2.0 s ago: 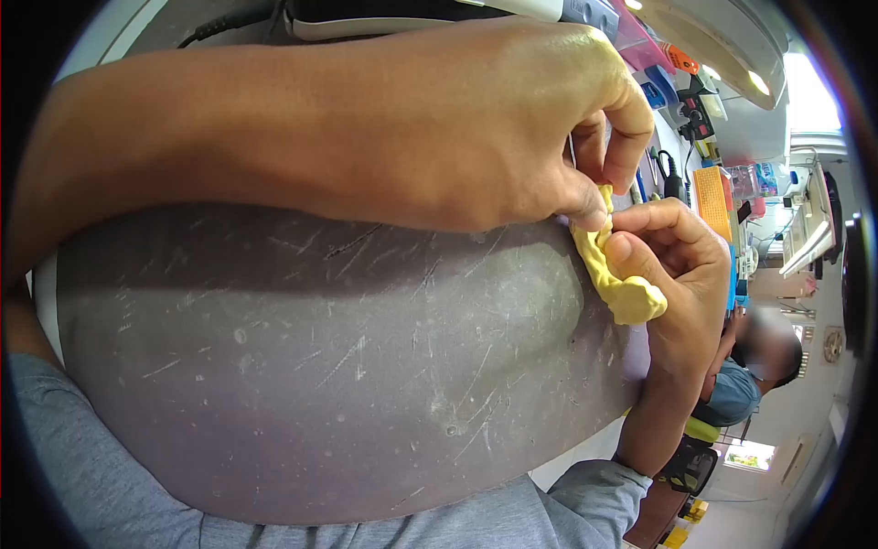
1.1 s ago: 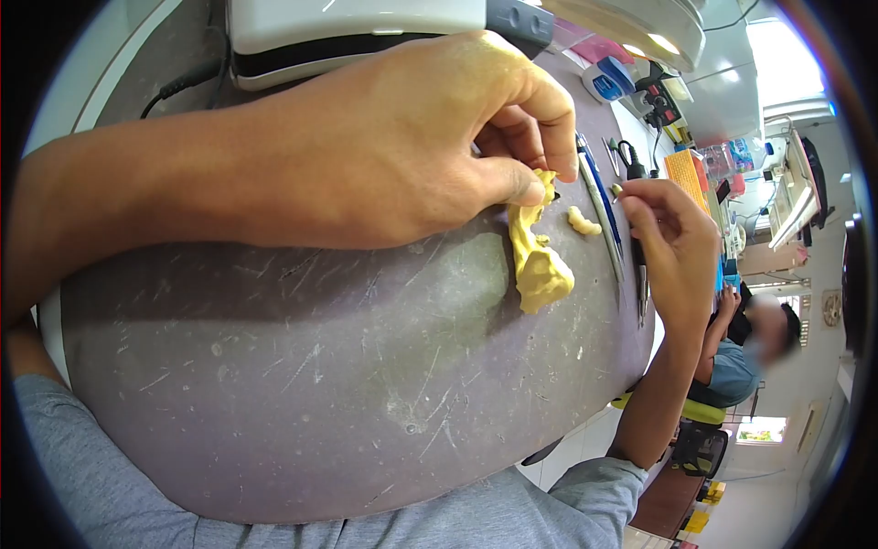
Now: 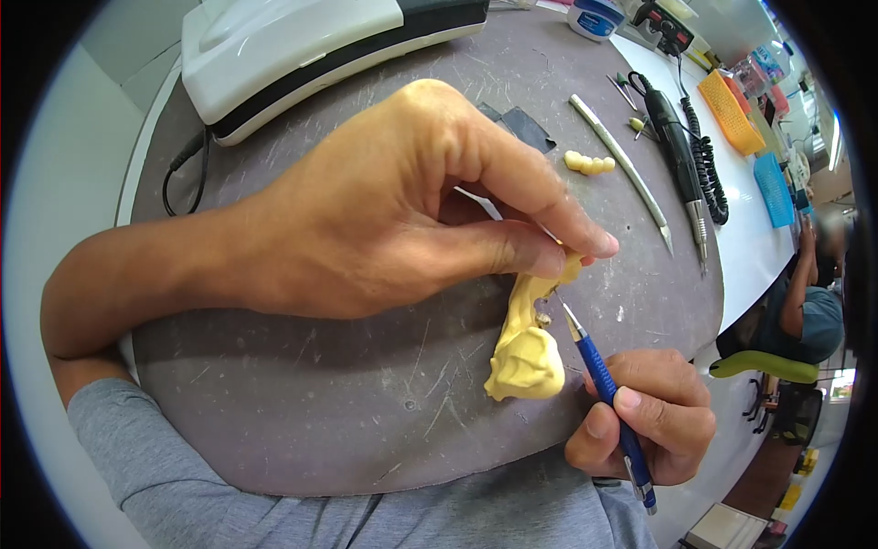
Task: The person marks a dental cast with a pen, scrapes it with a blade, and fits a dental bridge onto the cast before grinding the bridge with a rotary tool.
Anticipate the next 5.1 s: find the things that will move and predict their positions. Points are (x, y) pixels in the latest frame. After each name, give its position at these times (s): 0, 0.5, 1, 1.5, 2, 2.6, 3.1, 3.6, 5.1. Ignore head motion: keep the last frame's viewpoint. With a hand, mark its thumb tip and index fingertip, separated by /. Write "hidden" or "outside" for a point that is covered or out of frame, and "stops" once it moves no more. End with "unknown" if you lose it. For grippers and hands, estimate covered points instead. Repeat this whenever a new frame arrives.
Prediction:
yellow dental cast: (524, 329) (524, 332) (524, 331) (522, 336) (525, 331) (519, 338) (521, 330) (521, 328) (570, 340)
blue mechanical pencil: (608, 398) (608, 399) (609, 396) (607, 402) (607, 399) (603, 407) (612, 400) (607, 399) (632, 400)
left hand: (546, 275)/(601, 254) (540, 272)/(601, 255) (542, 273)/(602, 251) (538, 274)/(598, 256) (532, 269)/(600, 252) (529, 273)/(599, 259) (532, 263)/(604, 253) (533, 264)/(604, 253) (552, 303)/(616, 237)
right hand: (568, 391)/(625, 394) (574, 406)/(624, 393) (569, 407)/(619, 392) (564, 408)/(614, 394) (562, 397)/(619, 390) (563, 403)/(621, 398) (568, 399)/(626, 390) (566, 396)/(619, 388) (593, 400)/(642, 390)

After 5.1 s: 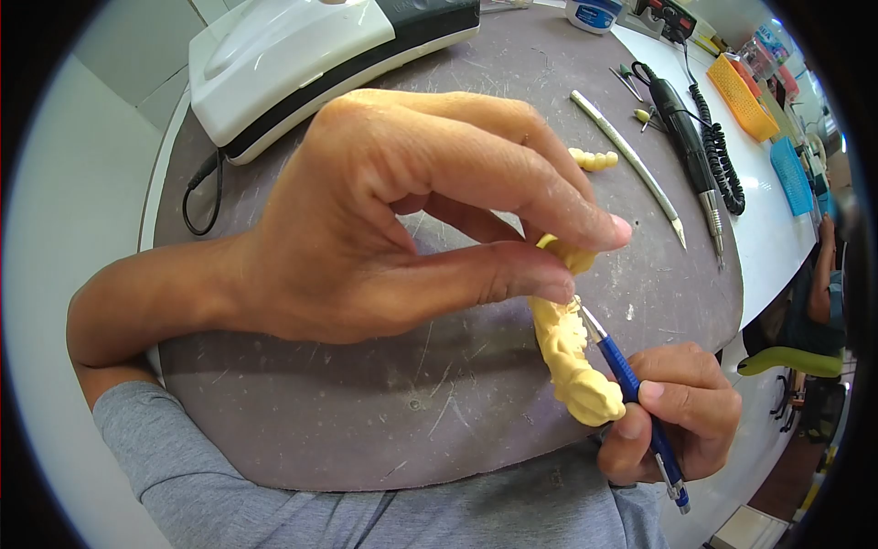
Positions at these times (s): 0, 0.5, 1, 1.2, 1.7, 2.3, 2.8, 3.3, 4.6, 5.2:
yellow dental cast: (562, 336) (564, 337) (563, 336) (561, 329) (549, 332) (546, 328) (531, 329) (525, 328) (515, 340) (506, 318)
blue mechanical pencil: (635, 398) (637, 398) (637, 399) (648, 401) (636, 388) (666, 385) (663, 379) (672, 379) (660, 386) (658, 401)
left hand: (544, 300)/(606, 231) (544, 298)/(607, 234) (545, 294)/(610, 230) (541, 278)/(602, 230) (535, 268)/(584, 241) (537, 264)/(592, 241) (538, 266)/(601, 255) (541, 264)/(601, 255) (538, 280)/(598, 266) (524, 255)/(579, 237)
right hand: (598, 398)/(645, 387) (602, 397)/(645, 387) (601, 394)/(648, 385) (606, 400)/(655, 391) (593, 384)/(645, 377) (637, 383)/(683, 356) (630, 372)/(675, 346) (648, 375)/(683, 351) (637, 379)/(675, 355) (628, 417)/(679, 378)

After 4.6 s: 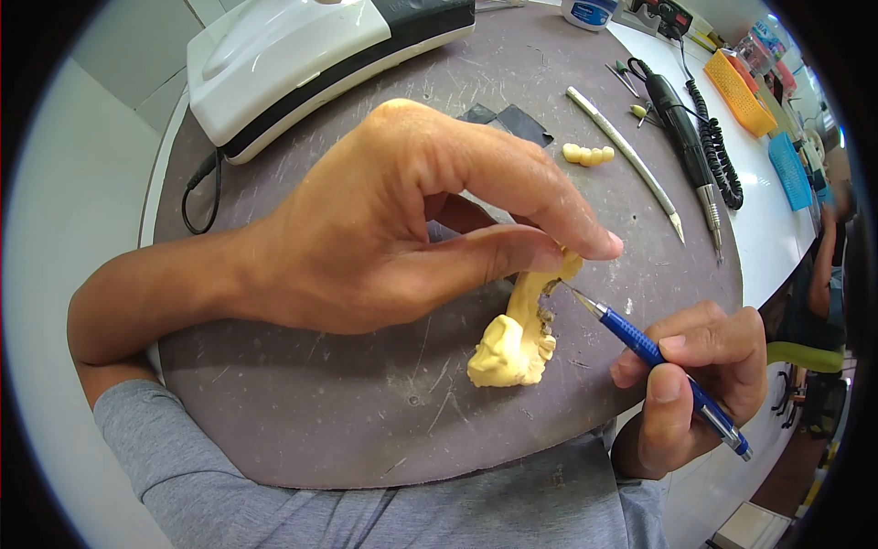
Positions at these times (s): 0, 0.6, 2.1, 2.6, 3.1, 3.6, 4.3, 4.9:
yellow dental cast: (521, 324) (511, 304) (612, 214) (613, 215) hidden hidden (614, 213) (614, 215)
blue mechanical pencil: (661, 369) (660, 383) (680, 389) (663, 377) (666, 372) (658, 376) (667, 373) (658, 375)
left hand: (542, 267)/(598, 253) (528, 243)/(580, 226) (561, 299)/(625, 170) (561, 298)/(624, 174) unknown
right hand: (639, 362)/(675, 339) (631, 399)/(680, 360) (634, 397)/(696, 378) (613, 370)/(677, 352) (620, 369)/(680, 355) stops

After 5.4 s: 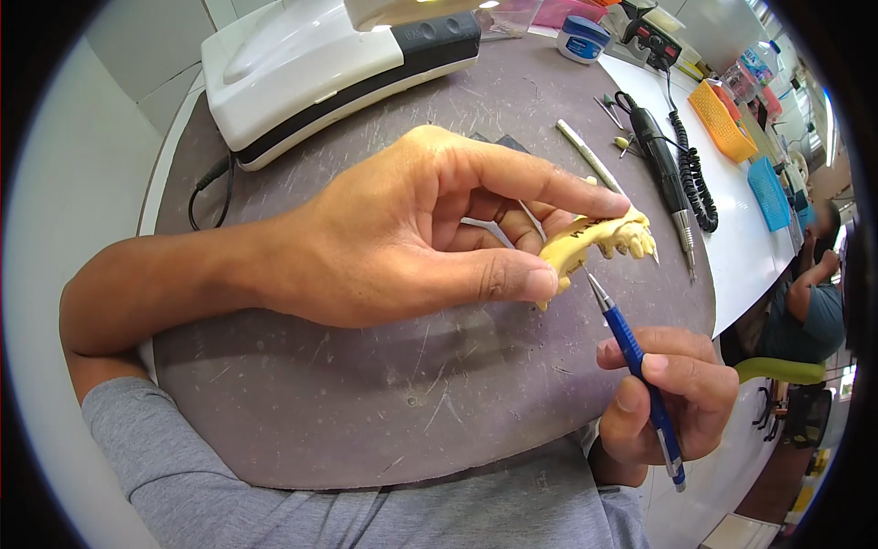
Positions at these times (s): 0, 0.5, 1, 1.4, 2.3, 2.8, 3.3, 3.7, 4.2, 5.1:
blue mechanical pencil: (641, 375) (640, 377) (635, 379) (639, 380) (633, 382) (652, 386) (625, 382) stops
left hand: (544, 307)/(602, 203) (545, 304)/(603, 205) (547, 306)/(602, 204) (545, 305)/(602, 205) (548, 304)/(601, 202) (544, 308)/(596, 184) (504, 289)/(616, 193) stops
right hand: (594, 371)/(647, 358) (595, 373)/(649, 359) (594, 374)/(647, 360) (594, 374)/(648, 360) (592, 372)/(646, 360) (615, 378)/(664, 365) (601, 375)/(634, 355) (604, 374)/(635, 355) (595, 366)/(633, 350) (589, 368)/(629, 356)

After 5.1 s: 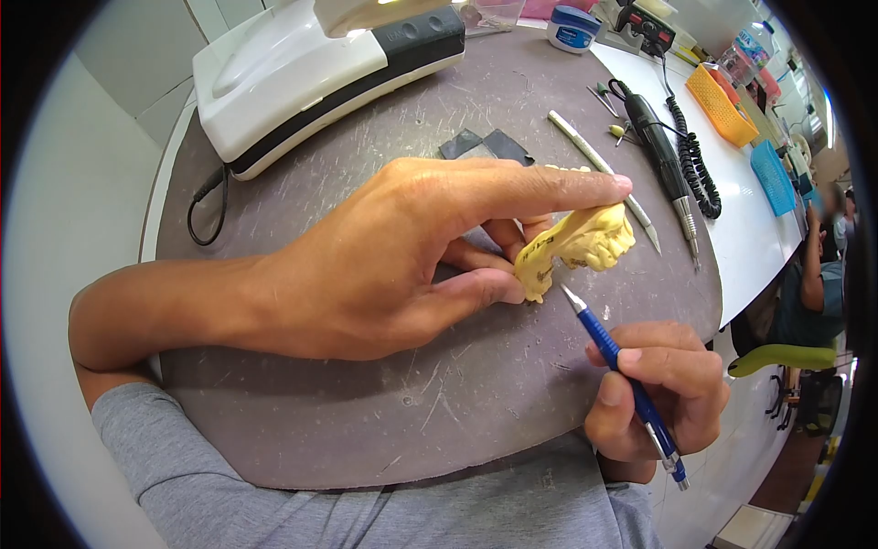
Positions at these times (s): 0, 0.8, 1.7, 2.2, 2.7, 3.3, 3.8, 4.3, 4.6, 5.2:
yellow dental cast: (573, 243) (574, 246) (574, 248) (573, 249) (573, 254) (565, 261) (560, 244) (562, 241) (562, 242) (529, 229)
left hand: (494, 283)/(612, 184) (495, 284)/(615, 186) (509, 297)/(608, 183) (506, 289)/(609, 187) (507, 289)/(612, 197) (512, 298)/(603, 202) (518, 300)/(608, 201) (516, 298)/(607, 200) (516, 297)/(606, 196) (505, 291)/(553, 170)
right hand: (587, 362)/(627, 349) (586, 362)/(627, 349) (584, 364)/(627, 351) (583, 366)/(624, 354) (582, 365)/(626, 351) (584, 367)/(625, 355) (579, 367)/(622, 357) (572, 365)/(614, 358) (569, 369)/(615, 359) (583, 377)/(631, 369)

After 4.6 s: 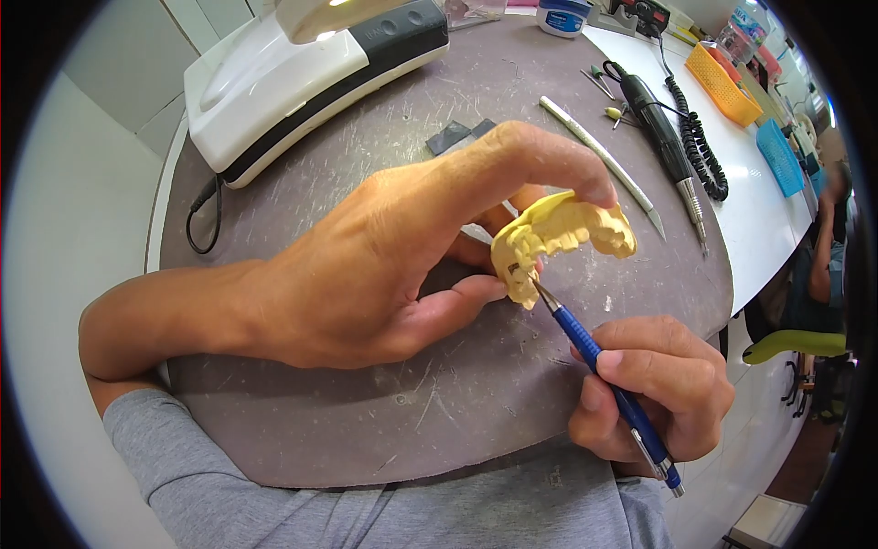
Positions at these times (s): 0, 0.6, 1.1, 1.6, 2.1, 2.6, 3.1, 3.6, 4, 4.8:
yellow dental cast: (549, 232) (513, 220) (474, 229) (479, 227) (474, 227) (502, 204) (504, 208) (505, 207) (526, 217) (539, 255)
blue mechanical pencil: (609, 383) (627, 388) (577, 381) (580, 367) (583, 374) (595, 364) (578, 369) (580, 372) (643, 373) (583, 372)
left hand: (506, 292)/(591, 180) (496, 286)/(532, 155) (475, 296)/(465, 176) (484, 296)/(467, 178) (482, 299)/(463, 175) (479, 265)/(527, 161) (480, 263)/(529, 164) (477, 262)/(530, 164) (506, 227)/(533, 150) (503, 242)/(544, 220)
right hand: (564, 367)/(610, 356) (580, 375)/(628, 367) (545, 371)/(581, 366) (552, 357)/(584, 351) (554, 359)/(584, 353) (554, 357)/(591, 344) (541, 361)/(579, 345) (542, 367)/(581, 347) (597, 380)/(651, 348) (537, 378)/(580, 353)

